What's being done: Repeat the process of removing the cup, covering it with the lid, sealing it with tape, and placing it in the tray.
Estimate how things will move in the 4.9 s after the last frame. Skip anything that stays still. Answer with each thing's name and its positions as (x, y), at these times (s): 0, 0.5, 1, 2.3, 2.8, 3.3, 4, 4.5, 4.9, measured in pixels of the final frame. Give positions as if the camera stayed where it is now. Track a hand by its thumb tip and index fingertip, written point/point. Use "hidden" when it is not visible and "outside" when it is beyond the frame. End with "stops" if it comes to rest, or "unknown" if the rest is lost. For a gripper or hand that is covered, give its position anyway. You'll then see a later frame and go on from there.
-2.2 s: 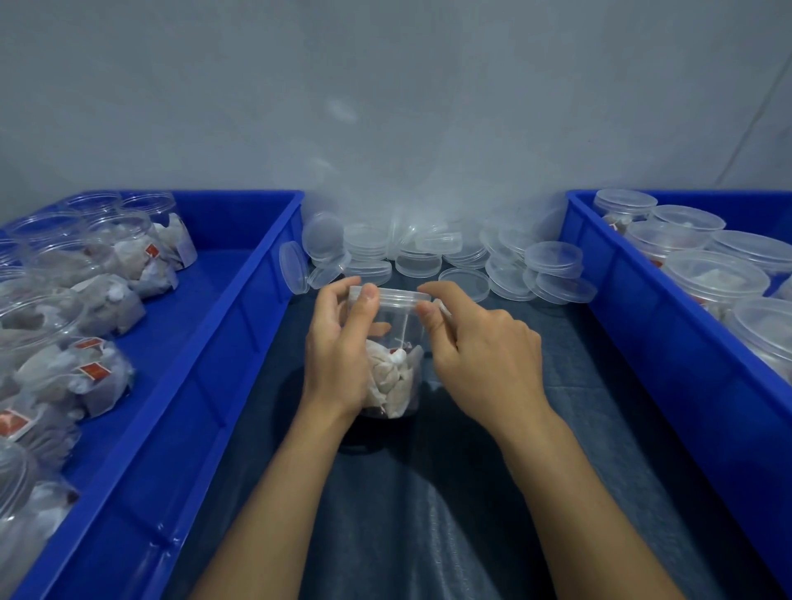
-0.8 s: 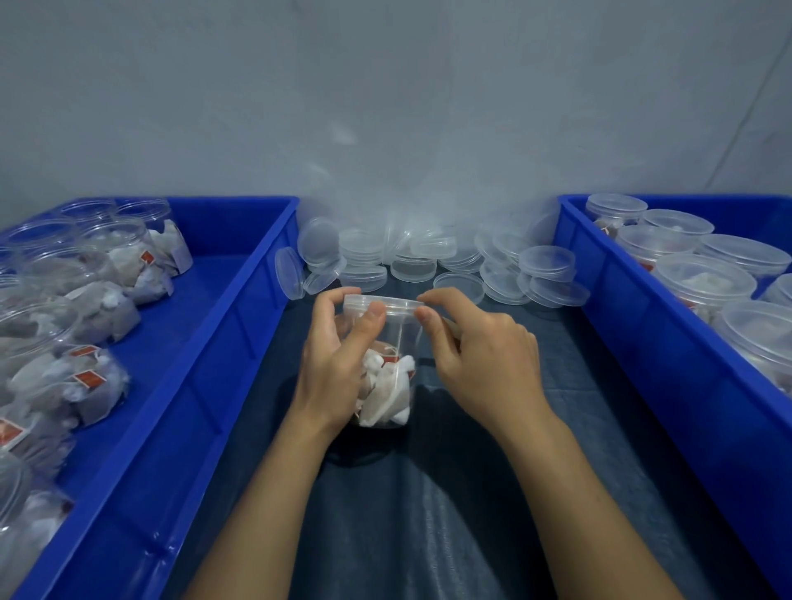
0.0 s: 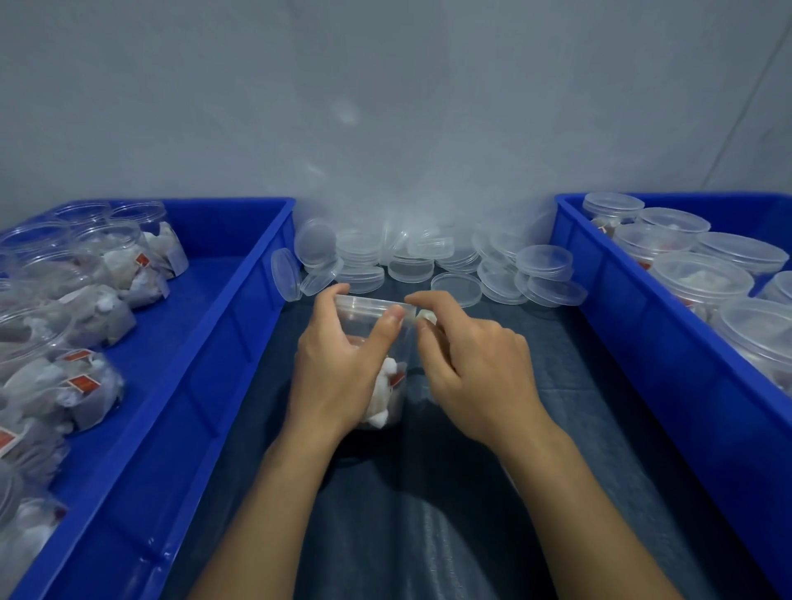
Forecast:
roll of clear tape: (436, 332) (441, 337) (438, 330) (437, 329) (450, 341) (444, 340) (446, 339) (441, 340) (436, 334)
left hand: (398, 310)/(356, 281) (387, 313)/(368, 297) (401, 312)/(368, 295) (388, 312)/(362, 287) (379, 313)/(372, 314) (398, 317)/(373, 287) (377, 303)/(368, 308) (399, 316)/(364, 292) (406, 327)/(365, 305)

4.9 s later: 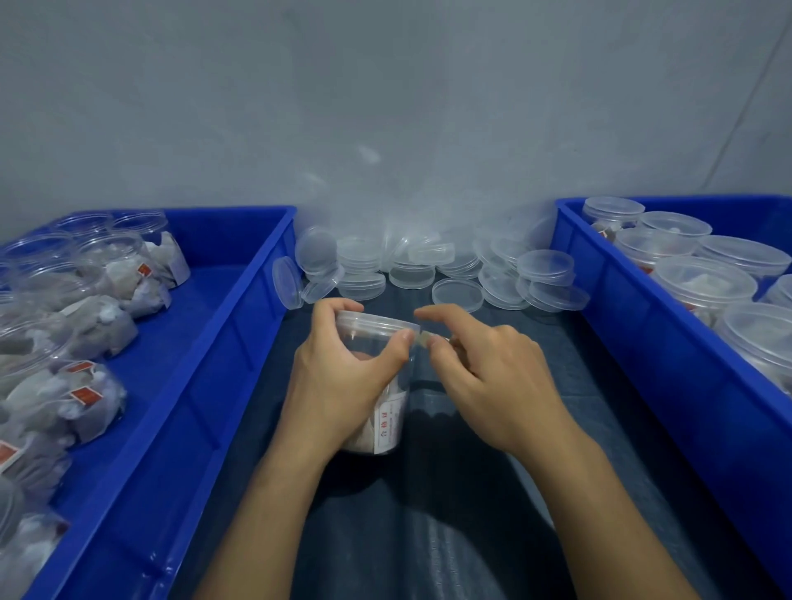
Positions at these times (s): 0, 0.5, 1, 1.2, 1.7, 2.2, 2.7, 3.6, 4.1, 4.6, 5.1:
clear lidded jar of tea bags: (377, 384) (374, 389) (373, 378) (376, 372) (379, 359) (388, 355) (379, 365) (388, 367) (401, 369) stops
roll of clear tape: (438, 343) (438, 346) hidden hidden hidden hidden (455, 353) (455, 362) (457, 374) (459, 386) (459, 386)
left hand: (407, 336)/(366, 313) (392, 337)/(367, 315) (413, 343)/(354, 298) (417, 342)/(350, 285) (427, 339)/(355, 281) (437, 337)/(378, 271) (411, 335)/(372, 293) (370, 312)/(366, 298) (399, 317)/(379, 290) (391, 319)/(374, 294) (392, 320)/(373, 290)
right hand: (438, 340)/(417, 313) (424, 341)/(410, 323) (424, 343)/(445, 378) (427, 345)/(441, 378) (430, 339)/(453, 374) (440, 334)/(473, 367) (433, 338)/(473, 364) (434, 365)/(436, 383) (414, 323)/(420, 291) (426, 320)/(420, 290) (427, 319)/(418, 290)

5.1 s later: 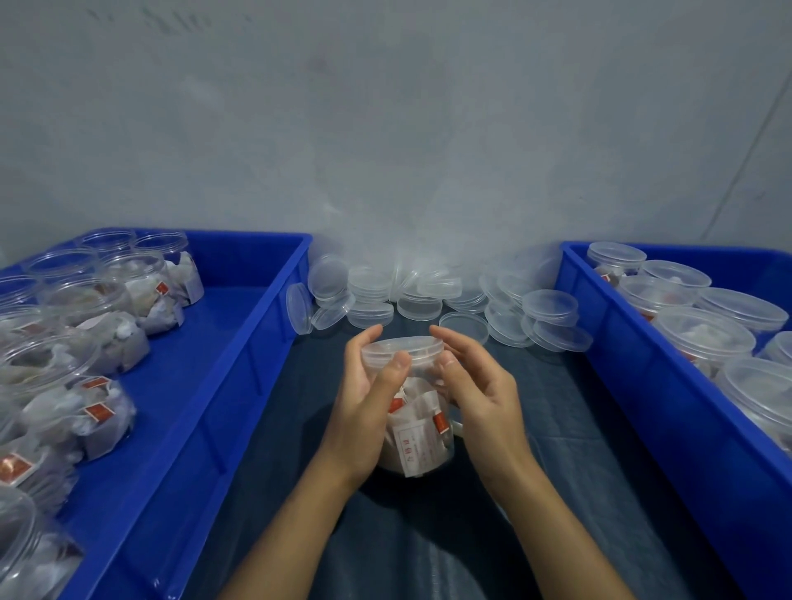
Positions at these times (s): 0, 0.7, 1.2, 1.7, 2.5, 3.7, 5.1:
clear lidded jar of tea bags: (411, 406) (428, 406) (530, 362) (703, 187) (692, 227) (721, 226) (705, 248)
left hand: (406, 356)/(386, 324) (405, 365)/(391, 331) (464, 360)/(418, 290) (617, 224)/(589, 183) (625, 257)/(616, 220) (657, 287)/(655, 253) (682, 264)/(648, 237)
right hand: (439, 356)/(431, 328) (432, 361)/(431, 341) (433, 318)/(465, 271) (634, 146)/(645, 127) (658, 187)/(656, 184) (696, 190)/(711, 179) (666, 248)/(669, 211)

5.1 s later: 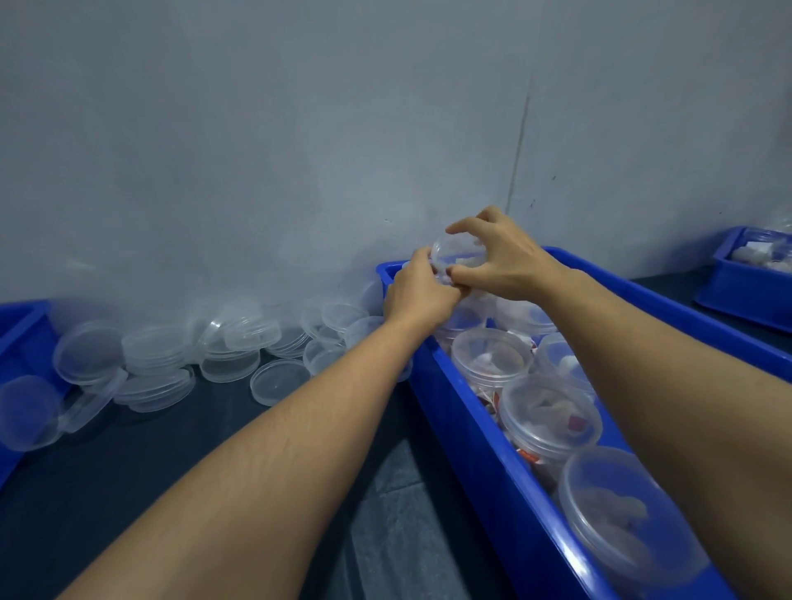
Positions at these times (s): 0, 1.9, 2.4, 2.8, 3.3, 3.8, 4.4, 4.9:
clear lidded jar of tea bags: (459, 275) hidden hidden hidden hidden (496, 306) stops
clear jar of tea bags: hidden outside outside outside (27, 436) (60, 478) (87, 477) (142, 492)
clear round plastic lid: (280, 382) (280, 382) (280, 382) (280, 382) (275, 381) (271, 381) (254, 363) (241, 405)
left hand: (467, 280)/(440, 255) outside unknown
right hand: (451, 267)/(451, 230) outside outside outside (102, 398)/(67, 406) (234, 399)/(222, 384) (249, 378)/(238, 383) (241, 445)/(225, 420)

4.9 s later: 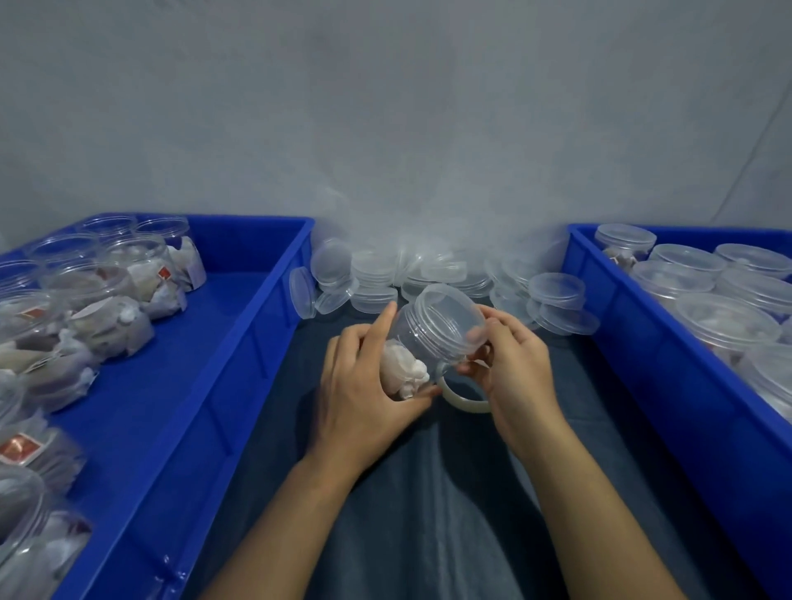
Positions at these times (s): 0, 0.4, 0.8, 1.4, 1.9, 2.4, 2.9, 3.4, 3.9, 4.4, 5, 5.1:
roll of clear tape: (469, 386) (469, 386) (469, 386) (469, 386) (469, 386) (469, 386) (469, 386) (469, 386) (469, 386) (465, 377) (455, 311) (455, 312)
clear jar of tea bags: (411, 353) (412, 356) (415, 358) (415, 358) (417, 365) (409, 357) (412, 360) (416, 363) (407, 348) (389, 347) stops
clear round plastic lid: (449, 320) (456, 320) (473, 327) (442, 330) (449, 332) (444, 332) (447, 330) (446, 323) (434, 312) (390, 310) stops
left hand: (436, 392)/(389, 303) (439, 392)/(395, 305) (440, 393)/(402, 306) (441, 392)/(398, 305) (443, 398)/(414, 344) (437, 392)/(404, 322) (445, 399)/(410, 325) (436, 380)/(415, 334) (442, 382)/(392, 324) (417, 366)/(367, 330) (419, 338)/(404, 306) (418, 340)/(403, 310)
right hand: (472, 342)/(463, 319) (463, 338)/(456, 302) (479, 337)/(478, 281) (463, 324)/(441, 299) (477, 326)/(447, 306) (464, 327)/(439, 313) (448, 343)/(445, 301) (451, 331)/(446, 298) (453, 328)/(448, 295) (443, 391)/(464, 394) (443, 349)/(439, 341) (443, 346)/(436, 340)

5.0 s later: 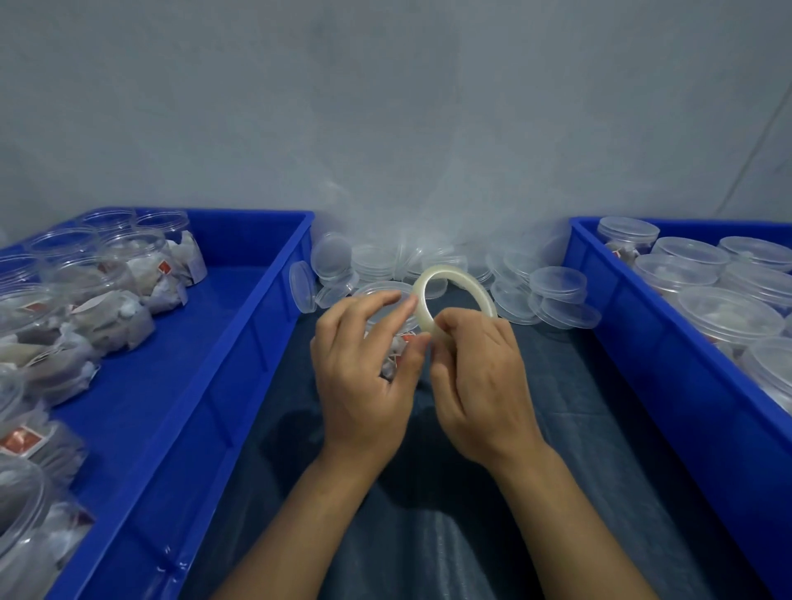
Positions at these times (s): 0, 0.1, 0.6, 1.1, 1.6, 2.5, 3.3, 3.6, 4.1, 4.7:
roll of clear tape: (455, 304) (455, 305) (451, 309) (459, 308) (460, 314) (428, 336) hidden hidden (408, 340) (428, 333)
clear jar of tea bags: (389, 339) (389, 339) (389, 339) (389, 339) (389, 339) (387, 339) (383, 341) (381, 341) (361, 347) (373, 361)
clear round plastic lid: (386, 299) (386, 299) (386, 299) (386, 299) (386, 299) (386, 303) (384, 304) (382, 305) (366, 308) (377, 311)
left hand: (419, 331)/(404, 299) (418, 333)/(403, 304) (409, 329)/(407, 326) (406, 332)/(404, 338) (404, 338)/(396, 347) (399, 336)/(393, 338) (389, 335)/(381, 336) (403, 334)/(348, 295) (379, 317)/(331, 287) (386, 313)/(347, 296)
right hand: (443, 342)/(439, 335) (443, 339)/(436, 333) (441, 342)/(435, 338) (445, 339)/(440, 332) (427, 337)/(424, 314) (435, 329)/(430, 296) (417, 321)/(418, 311) (424, 323)/(418, 313) (424, 338)/(411, 301) (434, 328)/(425, 294)

